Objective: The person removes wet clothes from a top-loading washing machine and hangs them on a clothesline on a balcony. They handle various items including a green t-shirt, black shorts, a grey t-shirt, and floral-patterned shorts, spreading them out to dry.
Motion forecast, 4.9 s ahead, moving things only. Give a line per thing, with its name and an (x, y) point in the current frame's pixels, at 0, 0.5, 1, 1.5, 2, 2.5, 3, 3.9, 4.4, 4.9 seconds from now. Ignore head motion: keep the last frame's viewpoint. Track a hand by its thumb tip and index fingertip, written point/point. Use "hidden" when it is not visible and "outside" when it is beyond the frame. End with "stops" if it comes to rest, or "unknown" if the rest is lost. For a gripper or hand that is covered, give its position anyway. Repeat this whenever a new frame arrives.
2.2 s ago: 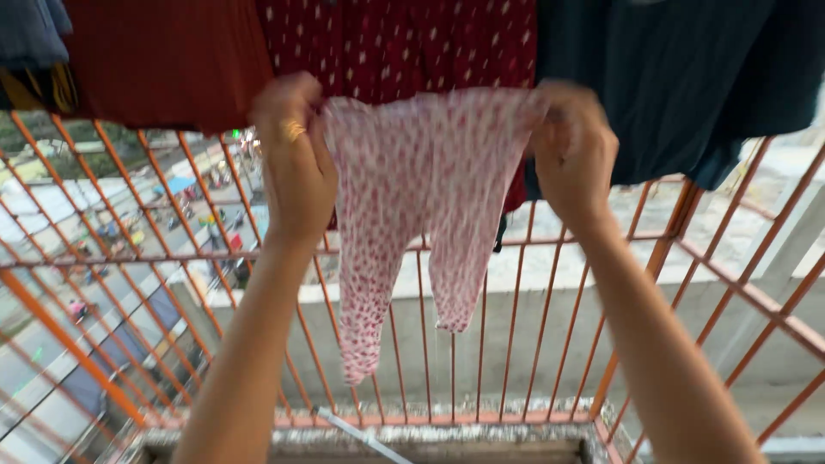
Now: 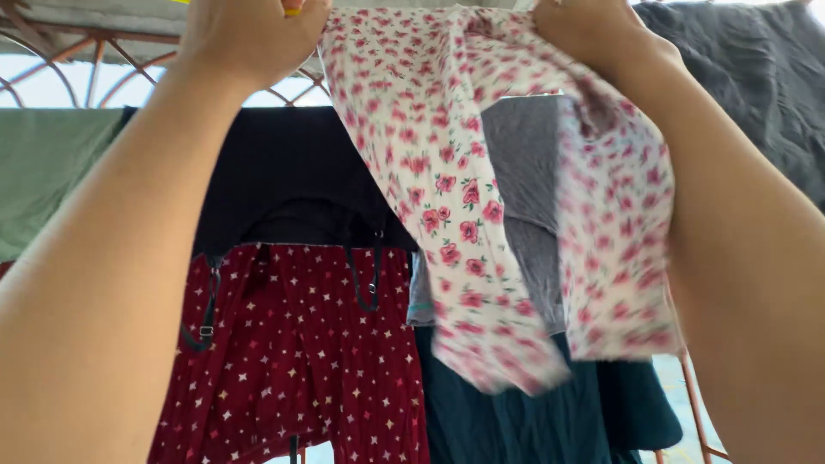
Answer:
white garment with pink floral print: (470, 84) (431, 113) (444, 126) (433, 117) (471, 123) (515, 151) (520, 150) (534, 154) (547, 150) (545, 140)
left hand: (320, 2)/(296, 15) (318, 14)/(306, 22) (329, 3)/(286, 35) outside (428, 23)/(428, 17) (506, 52)/(470, 32) (472, 49)/(474, 49) (520, 47)/(496, 74) (565, 88)/(502, 36) (506, 77)/(501, 47)
right hand: (552, 11)/(558, 15) (557, 11)/(567, 22) (550, 5)/(575, 25) (573, 9)/(581, 25) (570, 28)/(567, 36) outside outside (630, 25)/(640, 25) (620, 68)/(656, 32) (581, 131)/(575, 109)

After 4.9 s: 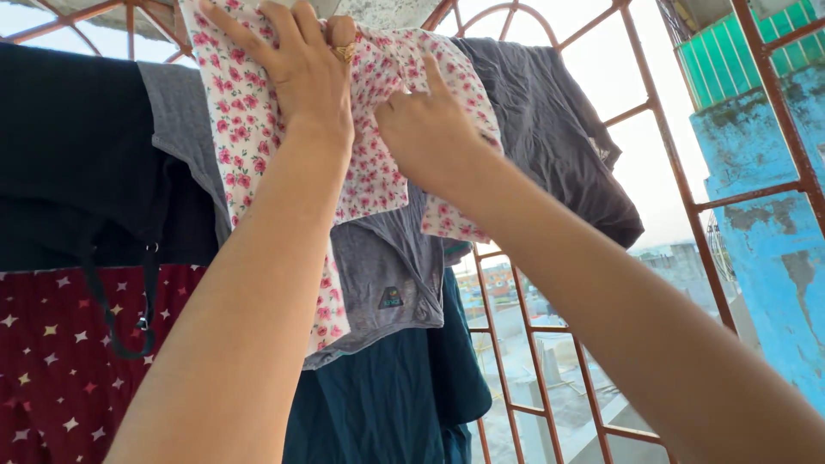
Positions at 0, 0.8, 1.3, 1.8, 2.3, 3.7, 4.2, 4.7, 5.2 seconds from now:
white garment with pink floral print: (367, 142) (335, 139) (337, 145) (336, 122) (373, 130) hidden hidden hidden hidden
left hand: (324, 68)/(313, 31) (305, 2)/outside outside unknown
right hand: (400, 136)/(393, 113) (335, 8)/(337, 8) (354, 24)/outside (396, 90)/(390, 69) (432, 209)/(468, 124) outside unknown

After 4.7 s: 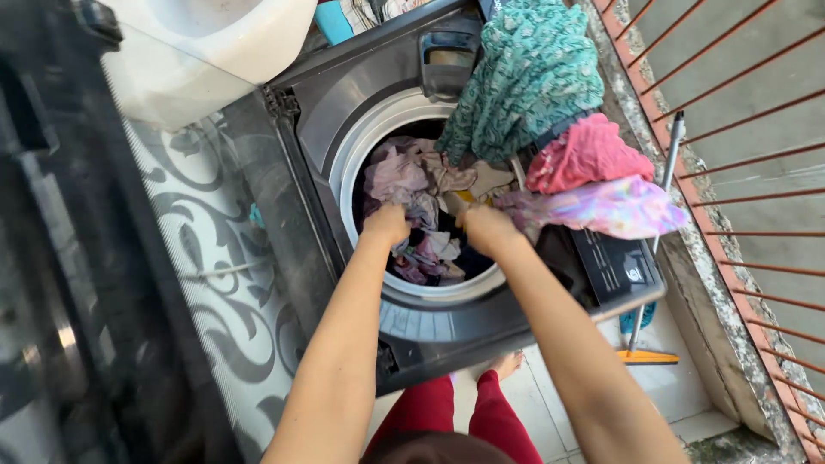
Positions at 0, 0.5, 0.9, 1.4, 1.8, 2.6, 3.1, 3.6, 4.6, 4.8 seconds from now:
pale pink striped baby top: (420, 217) (419, 201) (420, 206) (449, 241) (532, 294) outside hidden outside outside outside
left hand: (408, 224)/(403, 209) (413, 237)/(406, 228) (412, 238)/(412, 221) (430, 226)/(442, 213) (497, 181)/(523, 161) outside unknown
right hand: (473, 228)/(460, 228) (466, 243)/(457, 240) (470, 249)/(455, 242) (454, 245)/(470, 202) (488, 223)/(505, 175) outside/(787, 288) outside outside unknown

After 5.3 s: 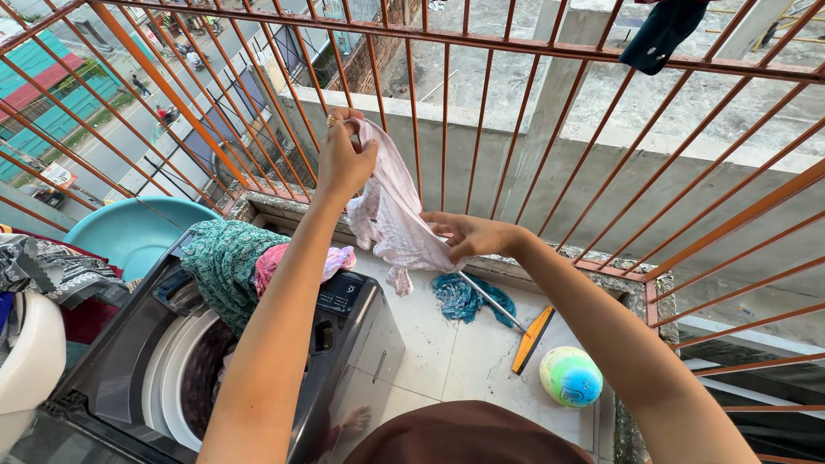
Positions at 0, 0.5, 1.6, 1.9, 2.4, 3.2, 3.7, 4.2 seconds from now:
pale pink striped baby top: (393, 213) (415, 211) outside (446, 249) (490, 93) (466, 215) (496, 174) (543, 92)
left hand: (373, 140)/(357, 118) (337, 167)/(346, 160) (307, 10)/(312, 1) (372, 195)/(370, 185) (342, 12)/outside (397, 163)/(406, 168) (409, 137)/(412, 122) (434, 4)/outside
right hand: (449, 259)/(422, 215) (485, 180)/(488, 182) outside (541, 218)/(531, 212) (663, 60)/(642, 52) (574, 198)/(564, 190) (611, 147)/(606, 139) (749, 15)/(739, 23)

